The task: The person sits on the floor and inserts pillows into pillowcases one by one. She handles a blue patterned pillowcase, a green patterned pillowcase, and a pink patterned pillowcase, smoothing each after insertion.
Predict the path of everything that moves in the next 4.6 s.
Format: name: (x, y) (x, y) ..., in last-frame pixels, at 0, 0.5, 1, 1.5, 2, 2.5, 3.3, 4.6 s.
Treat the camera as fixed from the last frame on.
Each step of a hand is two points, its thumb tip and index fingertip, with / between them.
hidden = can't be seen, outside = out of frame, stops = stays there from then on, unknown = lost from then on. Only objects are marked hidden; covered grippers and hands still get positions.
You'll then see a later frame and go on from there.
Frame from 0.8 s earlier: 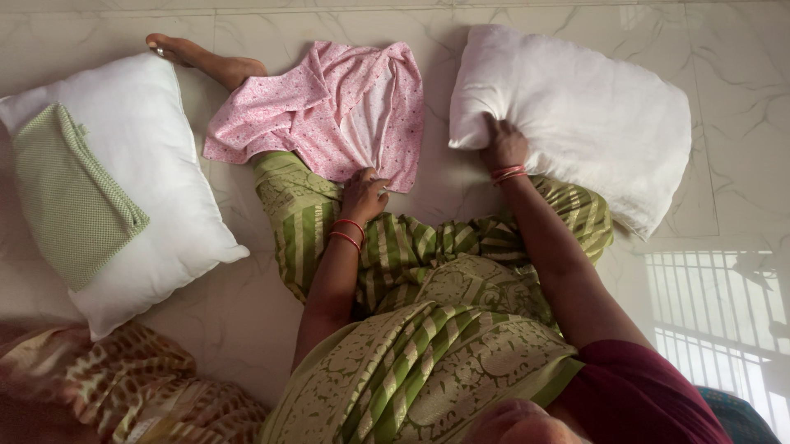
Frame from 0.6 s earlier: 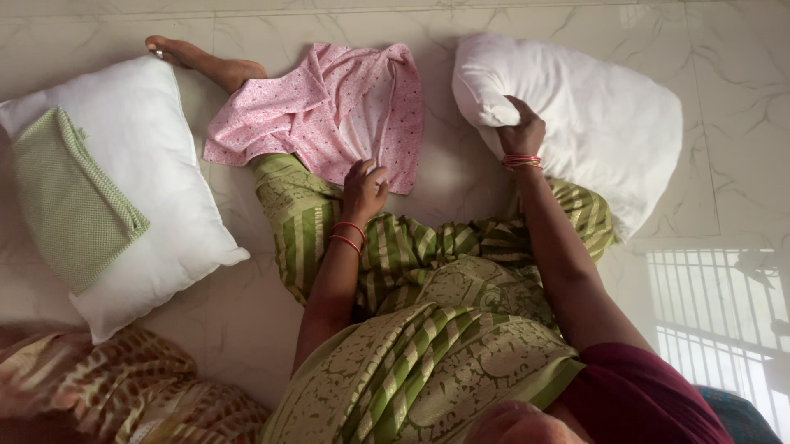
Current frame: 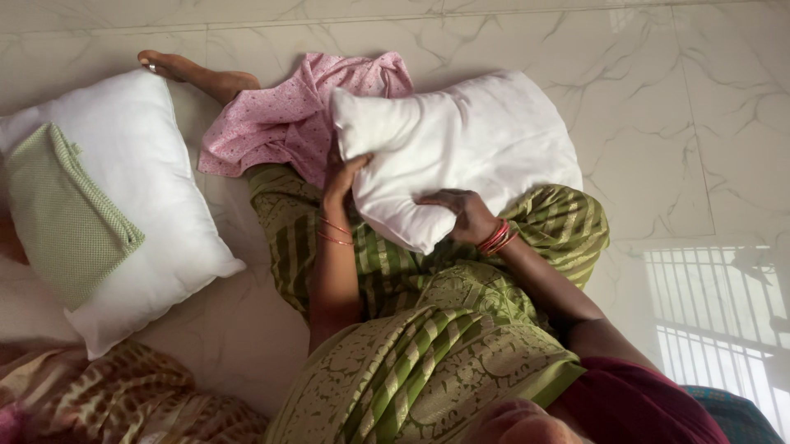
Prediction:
white pillow: (459, 150) (475, 157) (483, 155) (484, 156) (486, 149) (488, 144) (523, 127) (485, 137)
pink patterned pillowcase: (302, 117) (302, 117) (302, 117) (302, 117) (302, 117) (302, 117) (319, 124) (316, 131)
left hand: (373, 156)/(343, 123) (398, 194)/(409, 173) (384, 191)/(379, 168) (379, 195)/(368, 158) (400, 207)/(384, 173) (394, 191)/(385, 174) (410, 204)/(403, 188) (349, 171)/(347, 168)
right hand: (433, 235)/(418, 197) (442, 207)/(420, 139) (437, 212)/(416, 164) (419, 220)/(409, 160) (430, 188)/(421, 123) (405, 215)/(408, 143) (444, 145)/(477, 91) (402, 183)/(416, 129)

